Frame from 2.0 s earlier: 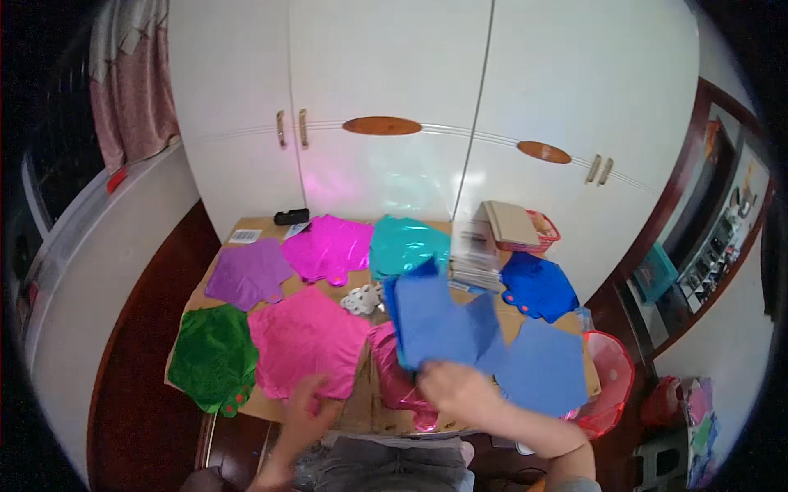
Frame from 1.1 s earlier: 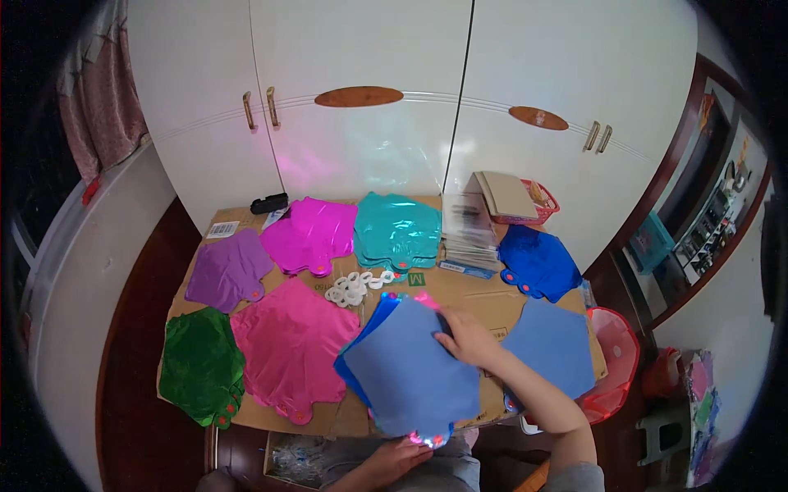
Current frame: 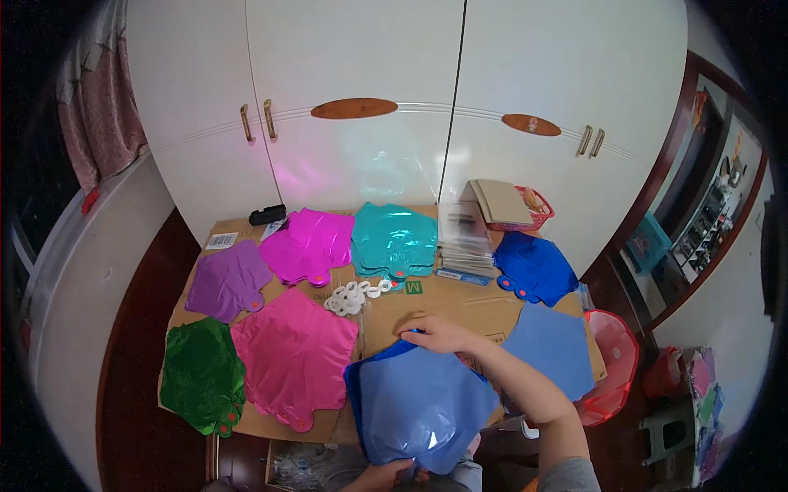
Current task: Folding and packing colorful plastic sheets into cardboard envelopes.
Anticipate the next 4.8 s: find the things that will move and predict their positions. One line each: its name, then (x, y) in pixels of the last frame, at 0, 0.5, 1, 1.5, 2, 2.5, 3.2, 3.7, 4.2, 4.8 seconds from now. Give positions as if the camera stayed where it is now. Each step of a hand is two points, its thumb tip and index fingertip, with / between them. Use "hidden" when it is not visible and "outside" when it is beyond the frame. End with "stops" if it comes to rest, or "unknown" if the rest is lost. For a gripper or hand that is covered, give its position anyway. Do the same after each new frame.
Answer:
stack of blue and pink foil sheets: (419, 406) (424, 403) (422, 395) (425, 399) (419, 397) (420, 393) (419, 354) (421, 352) (422, 354) (434, 357)
left hand: (408, 461)/(417, 466) (415, 455)/(433, 459) (422, 449)/(434, 456) (418, 450)/(421, 467) (412, 443)/(432, 451) (423, 443)/(431, 450) (422, 401)/(427, 410) (428, 402)/(438, 412) (388, 358)/(373, 356) (404, 354)/(392, 357)
right hand: (404, 338)/(396, 331) (431, 329)/(431, 331) (433, 324)/(430, 318) (414, 328)/(415, 334) (415, 318)/(422, 319) (412, 318)/(422, 322) (415, 293)/(420, 284) (417, 327)/(416, 308) (417, 335)/(409, 319) (410, 344)/(405, 323)

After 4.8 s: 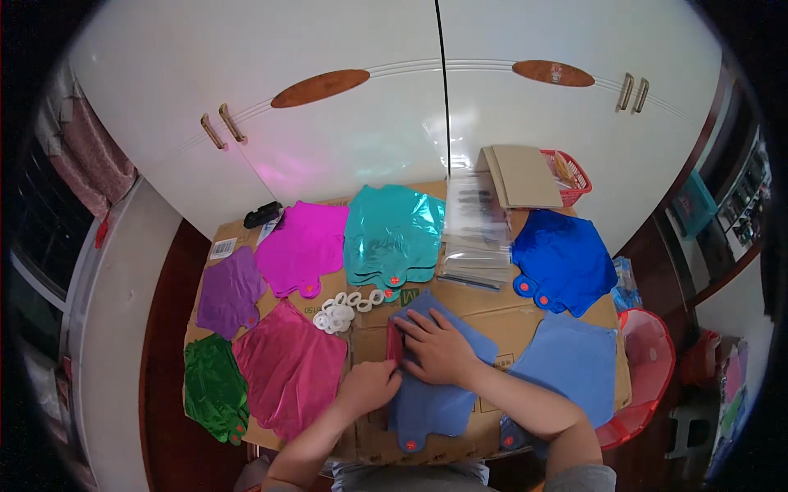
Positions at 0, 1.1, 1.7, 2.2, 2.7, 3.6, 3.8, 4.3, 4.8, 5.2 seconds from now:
left hand: (399, 372)/(389, 372) (393, 378)/(398, 357) (396, 381)/(401, 345) (400, 385)/(403, 342) (402, 356)/(399, 318) (402, 424)/(408, 352) (401, 402)/(405, 333) (415, 421)/(415, 353) (423, 423)/(424, 356) (424, 424)/(425, 356)
right hand: (407, 361)/(403, 336) (421, 342)/(425, 338) (420, 344)/(425, 341) (412, 384)/(409, 359) (415, 389)/(412, 358) (409, 404)/(413, 358) (407, 406)/(412, 358) (423, 427)/(418, 380) (434, 339)/(444, 309) (446, 336)/(451, 317)

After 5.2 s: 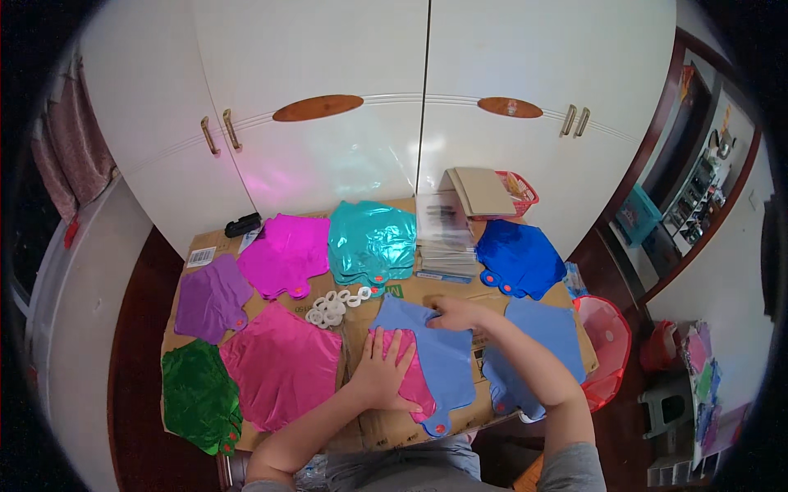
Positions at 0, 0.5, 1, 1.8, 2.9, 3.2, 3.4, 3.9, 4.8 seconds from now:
stack of blue and pink foil sheets: (421, 362) (421, 357) (413, 355) (410, 355) (409, 355) (411, 357) (420, 354) (419, 354) (405, 360)
left hand: (418, 408)/(411, 344) (419, 399)/(405, 337) (421, 399)/(407, 337) (410, 385)/(401, 351) (392, 342)/(380, 340) (400, 334)/(384, 342) (407, 337)/(396, 332) (412, 370)/(406, 338) (413, 396)/(403, 345)
right hand: (427, 326)/(427, 311) (439, 323)/(443, 307) (449, 372)/(450, 351) (426, 392)/(423, 363) (430, 389)/(424, 370) (428, 381)/(437, 345) (433, 350)/(446, 312) (433, 316)/(442, 306) (433, 376)/(436, 360)

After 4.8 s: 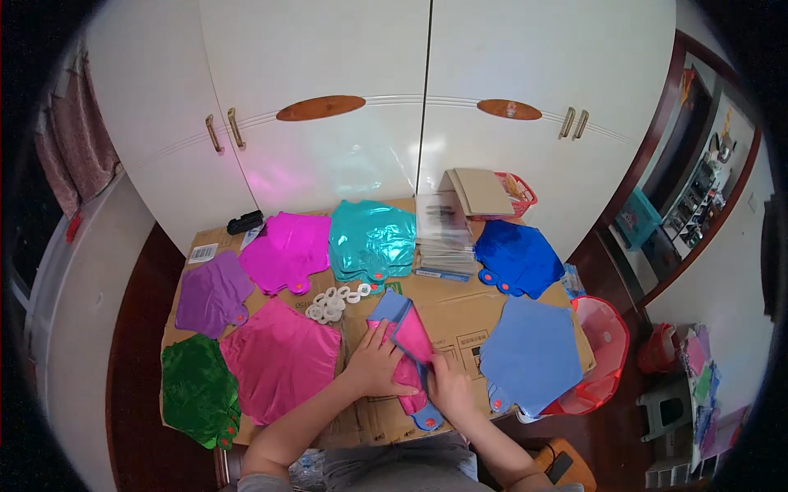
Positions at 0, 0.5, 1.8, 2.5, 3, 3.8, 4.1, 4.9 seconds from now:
left hand: (412, 392)/(402, 342) (397, 353)/(391, 338) (387, 343)/(389, 333) (412, 347)/(414, 326) (411, 329)/(400, 299) (408, 329)/(395, 296) (410, 329)/(397, 294) (408, 337)/(410, 326)
right hand: (432, 372)/(435, 357) (417, 384)/(417, 361) (413, 390)/(407, 366) (411, 391)/(405, 368) (412, 399)/(405, 375) (440, 388)/(430, 362) (446, 397)/(435, 385) (424, 389)/(418, 374)

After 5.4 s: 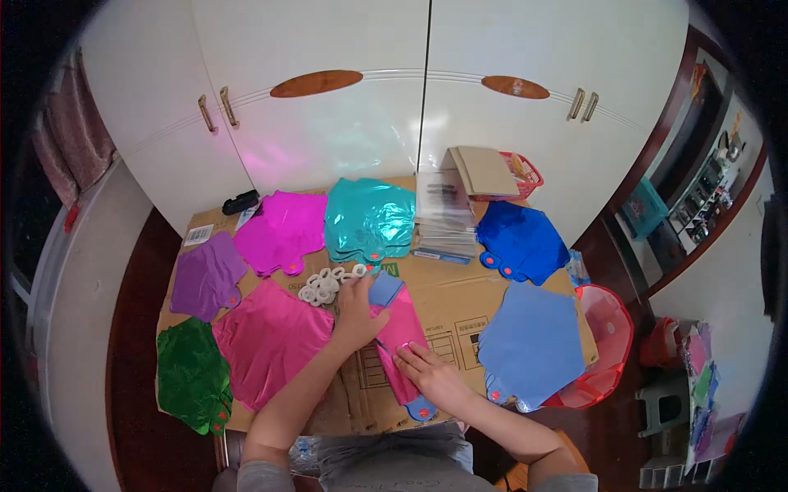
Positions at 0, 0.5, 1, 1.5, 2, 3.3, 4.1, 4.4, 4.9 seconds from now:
stack of blue and pink foil sheets: (401, 344) (400, 346) (401, 344) (402, 346) (407, 361) (421, 378) (419, 388) (419, 394) (422, 415)
left hand: (383, 311)/(367, 275) (388, 343)/(369, 309) (390, 352)/(372, 345) (388, 354)/(375, 346) (385, 357)/(383, 350) (381, 377)/(394, 359) (389, 402)/(393, 360) (392, 422)/(391, 374) (400, 438)/(411, 421)
right hand: (416, 378)/(401, 356) (414, 375)/(397, 354) (415, 377)/(397, 358) (420, 374)/(413, 351) (426, 369)/(423, 344) (431, 350)/(417, 329) (433, 375)/(410, 361) (432, 388)/(408, 372) (442, 419)/(417, 398)

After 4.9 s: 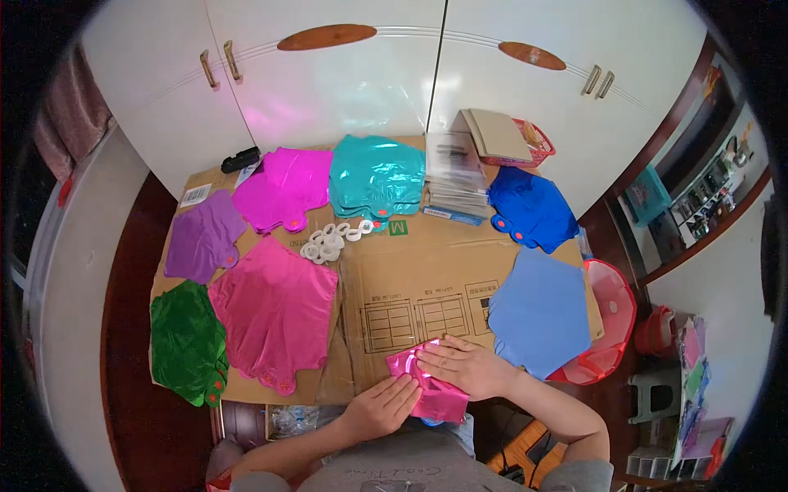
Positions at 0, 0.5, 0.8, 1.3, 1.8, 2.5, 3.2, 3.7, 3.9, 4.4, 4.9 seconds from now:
stack of blue and pink foil sheets: (428, 383) (418, 360) (415, 347) (416, 323) (427, 331) (422, 335) (423, 332) (422, 334) (420, 337) (416, 344) (416, 346)
left hand: (405, 407)/(417, 390) (391, 368)/(391, 364) (393, 342)/(392, 345) (393, 310)/(388, 304) (393, 333)/(390, 331) (389, 342)/(385, 338) (401, 344)/(414, 317) (408, 355)/(421, 314) (395, 370)/(407, 328) (441, 240)/(443, 210) (445, 242)/(447, 216)
right hand: (449, 388)/(423, 364) (442, 360)/(440, 358) (439, 336)/(442, 347) (432, 299)/(432, 296) (442, 303)/(432, 294) (432, 327)/(432, 319) (439, 333)/(435, 322) (437, 334)/(435, 325) (436, 337)/(434, 322) (427, 364)/(418, 333) (427, 366)/(420, 335)

